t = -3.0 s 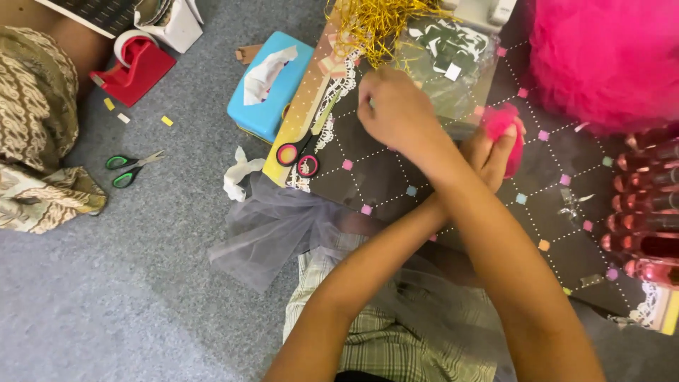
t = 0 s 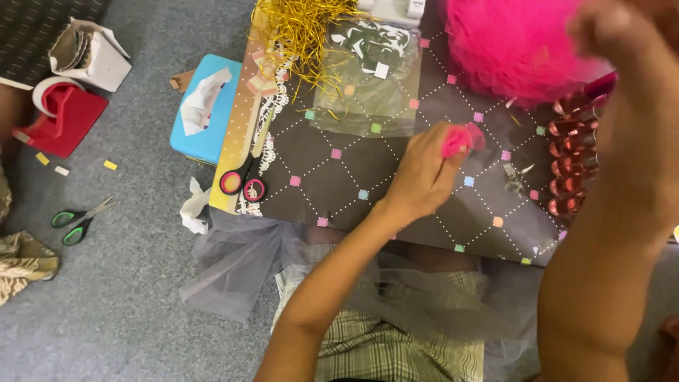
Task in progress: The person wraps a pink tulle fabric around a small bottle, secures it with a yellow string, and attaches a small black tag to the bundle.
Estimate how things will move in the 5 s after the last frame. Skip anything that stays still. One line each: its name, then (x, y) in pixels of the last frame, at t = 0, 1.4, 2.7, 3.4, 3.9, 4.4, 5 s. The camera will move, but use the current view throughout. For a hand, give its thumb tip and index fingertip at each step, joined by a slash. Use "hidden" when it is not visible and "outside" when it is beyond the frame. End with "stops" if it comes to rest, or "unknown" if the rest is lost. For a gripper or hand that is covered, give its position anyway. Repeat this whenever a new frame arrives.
small bottle wrapped in pink tulle: (460, 141) (461, 118) (454, 130) (468, 128) (462, 125) (465, 125) (480, 133)
thin gold string: hidden (467, 110) (463, 125) (479, 128) (472, 122) (483, 131) (478, 127)
left hand: (461, 146)/(465, 146) (464, 120)/(472, 126) (457, 132)/(477, 115) (475, 128)/(489, 123) (469, 123)/(480, 125) (471, 128)/(477, 122) (486, 130)/(483, 127)
right hand: (617, 43)/(606, 33) (475, 121)/(480, 112) (462, 138)/(459, 132) (471, 128)/(490, 126) (470, 128)/(480, 115) (500, 121)/(496, 126) (488, 123)/(483, 123)

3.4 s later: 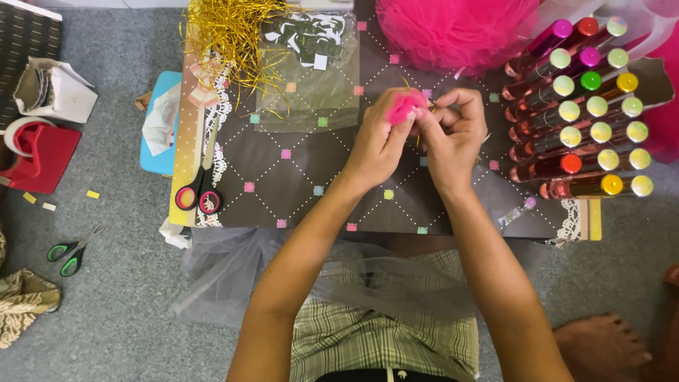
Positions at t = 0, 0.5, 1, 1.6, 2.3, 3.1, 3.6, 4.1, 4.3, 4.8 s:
small bottle wrapped in pink tulle: (405, 108) (398, 106) (405, 106) (420, 112) (409, 94) (418, 84) (412, 82) stops
left hand: (410, 108)/(427, 101) (403, 103)/(418, 104) (410, 108)/(418, 101) (423, 108)/(425, 105) (407, 99)/(406, 86) (407, 96)/(402, 81) (402, 86)/(388, 96) (403, 88)/(382, 102) stops
right hand: (418, 107)/(438, 102) (417, 107)/(426, 93) (443, 97)/(441, 103) (431, 100)/(428, 101) (419, 106)/(417, 107) (409, 117)/(408, 118) (403, 122)/(408, 125) (396, 125)/(401, 122) (402, 121)/(394, 125) (393, 121)/(397, 137)

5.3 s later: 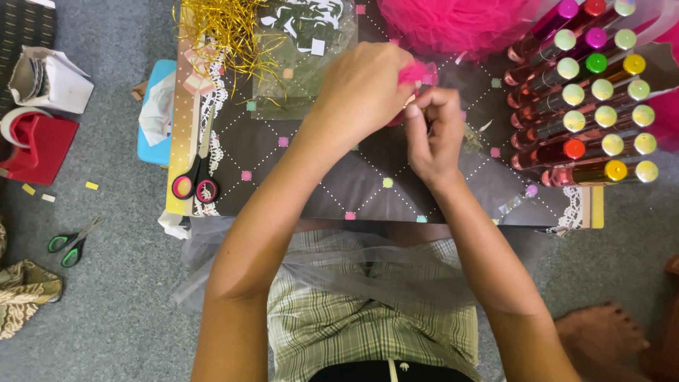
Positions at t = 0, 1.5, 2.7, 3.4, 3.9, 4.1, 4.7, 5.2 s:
small bottle wrapped in pink tulle: (413, 83) (396, 90) stops
thin gold string: (410, 102) (413, 91) (417, 82) (425, 80) (429, 70) (430, 67) (431, 82) (426, 71)
left hand: (408, 78)/(400, 84) (404, 98)/(412, 73) (401, 77)/(410, 69) (413, 76)/(412, 73) (412, 81)/(411, 80) stops
right hand: (414, 107)/(418, 109) (428, 78)/(431, 85) (426, 82)/(428, 86) (447, 75)/(446, 83) (453, 61)/(456, 68) (455, 52)/(458, 58) (454, 89)/(462, 97) (424, 74)/(427, 79)

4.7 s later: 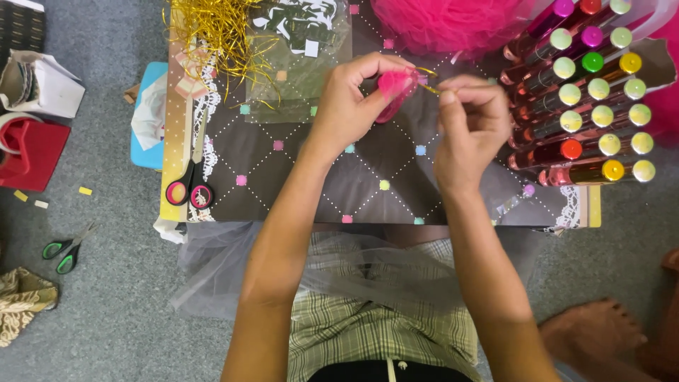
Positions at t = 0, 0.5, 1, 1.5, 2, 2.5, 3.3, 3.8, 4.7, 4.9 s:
thin gold string: (426, 84) (422, 72) (421, 69) (425, 69) (423, 73) (422, 78) (423, 84) (439, 99) (431, 95) (431, 93)
left hand: (404, 76)/(409, 77) (406, 81)/(410, 81) (407, 79)/(413, 80) (416, 80)/(410, 91) (410, 79)/(413, 87) stops
right hand: (450, 91)/(458, 99) (419, 76)/(423, 81) (419, 71)/(413, 62) (411, 78)/(410, 64) (429, 67)/(423, 77) (420, 76)/(422, 70) (431, 68)/(425, 76) (429, 87)/(428, 65) (433, 84)/(437, 65) (422, 95)/(431, 71)

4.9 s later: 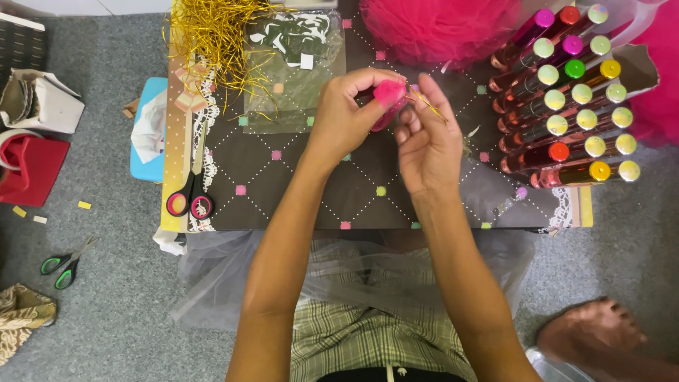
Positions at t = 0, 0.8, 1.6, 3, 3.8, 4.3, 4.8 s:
thin gold string: (423, 101) (422, 103) (421, 95) (424, 88) (411, 91) stops
right hand: (414, 103)/(423, 80) (417, 82)/(419, 73) (414, 81)/(410, 85) (418, 85)/(417, 89) (412, 87)/(415, 84) (419, 83)/(415, 87) (417, 84)/(416, 95)

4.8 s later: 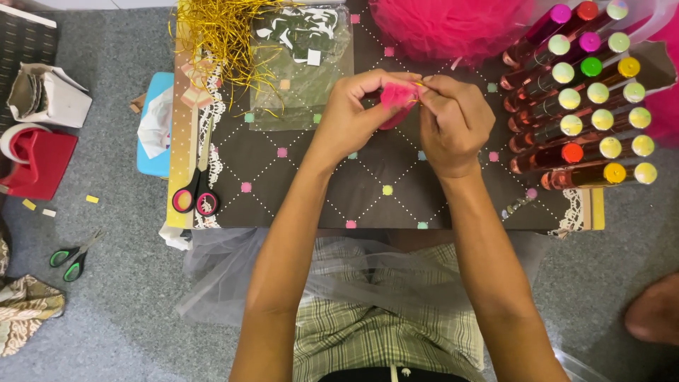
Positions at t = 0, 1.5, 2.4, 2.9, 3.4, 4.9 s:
thin gold string: (418, 90) (418, 89) (412, 95) (402, 90) (393, 94) (396, 94)
left hand: (410, 97)/(418, 93) (408, 91)/(415, 70) (389, 96)/(378, 65) (357, 83)/(350, 79) (337, 91)/(315, 108) (340, 97)/(330, 92)
right hand: (427, 81)/(426, 93) (424, 82)/(421, 89) (429, 92)/(440, 101) (429, 94)/(440, 106) (423, 94)/(436, 106) (458, 89)/(457, 92)

